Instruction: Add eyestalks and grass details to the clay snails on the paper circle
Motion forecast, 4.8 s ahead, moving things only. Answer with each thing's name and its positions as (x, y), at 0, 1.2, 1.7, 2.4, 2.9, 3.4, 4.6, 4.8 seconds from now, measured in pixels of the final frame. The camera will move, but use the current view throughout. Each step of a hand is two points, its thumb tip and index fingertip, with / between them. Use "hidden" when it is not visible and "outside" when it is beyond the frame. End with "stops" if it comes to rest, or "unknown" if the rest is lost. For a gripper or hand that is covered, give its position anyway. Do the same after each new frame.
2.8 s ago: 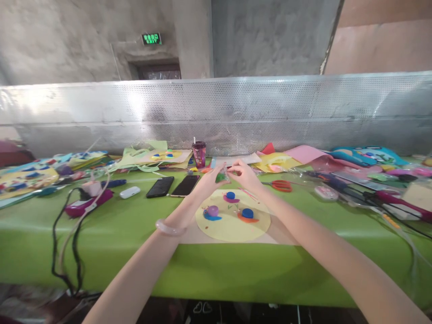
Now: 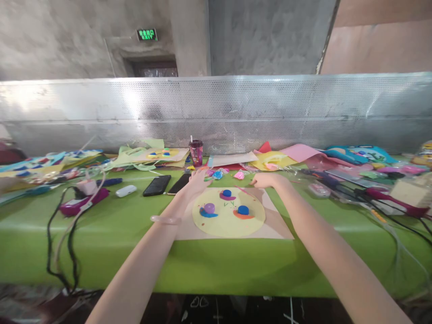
small piece of green clay: (252, 184) hidden (250, 184) (250, 182) hidden hidden (250, 172) (250, 177)

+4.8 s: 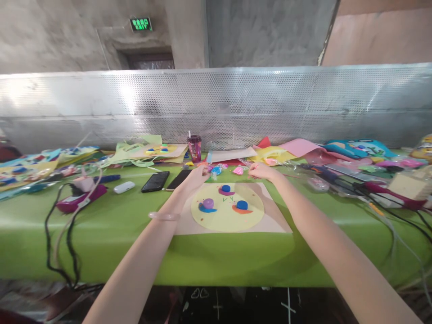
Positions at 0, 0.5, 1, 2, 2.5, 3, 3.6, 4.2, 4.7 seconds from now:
right hand: (245, 173)/(249, 176) (243, 177)/(249, 179) (242, 179)/(246, 180) (244, 172)/(247, 171) (262, 175)/(250, 174) (261, 179)/(247, 180) (262, 178)/(251, 180) (262, 179)/(251, 179) (258, 175)/(249, 177)

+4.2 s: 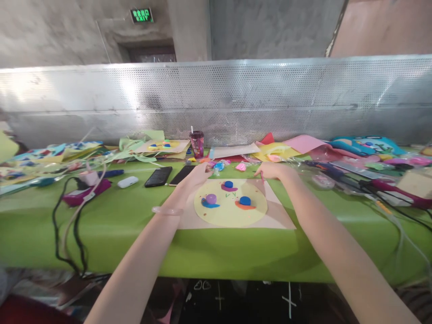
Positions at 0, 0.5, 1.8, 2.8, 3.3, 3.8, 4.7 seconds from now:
small piece of green clay: (256, 175) (254, 172) (255, 173) (233, 192) stops
left hand: (215, 172)/(214, 170) (214, 172)/(213, 171) (215, 172)/(213, 172) (228, 186)/(231, 192) (223, 187)/(232, 193) unknown
right hand: (266, 175)/(254, 176) (261, 171)/(252, 173) (264, 174)/(254, 175) (241, 188)/(236, 196) (242, 189)/(237, 198) (242, 187)/(241, 198) (244, 184)/(240, 193)

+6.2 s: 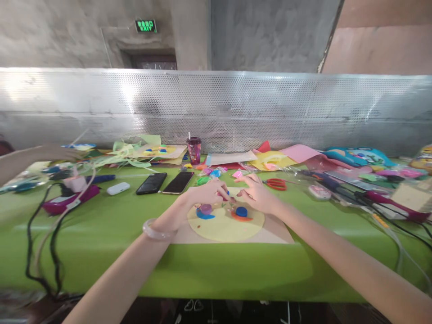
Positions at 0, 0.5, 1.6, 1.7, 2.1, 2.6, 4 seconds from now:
left hand: (218, 198)/(230, 204) (220, 197)/(229, 204) (215, 189)/(227, 193) stops
right hand: (241, 191)/(241, 201) (245, 185)/(242, 193) (253, 188)/(243, 185) (255, 187)/(244, 185) (257, 187)/(245, 186) (255, 187)/(245, 187) (246, 186)/(246, 187)

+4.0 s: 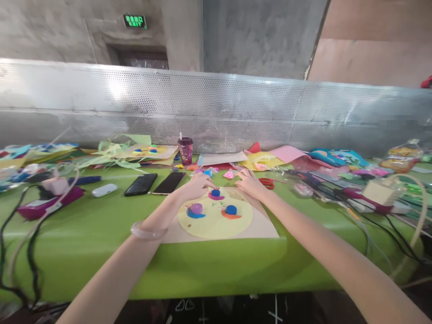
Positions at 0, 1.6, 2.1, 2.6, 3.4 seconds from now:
left hand: (205, 187)/(218, 190) (205, 184)/(217, 184) stops

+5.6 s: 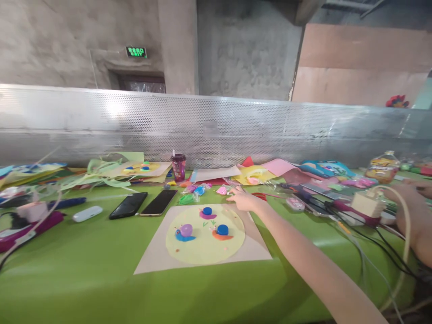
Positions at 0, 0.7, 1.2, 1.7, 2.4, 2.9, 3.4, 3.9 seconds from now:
right hand: (240, 202)/(226, 201) (229, 200)/(227, 202) (227, 196)/(226, 198) (206, 234)/(206, 238) (209, 237)/(212, 237) (209, 238)/(209, 234) stops

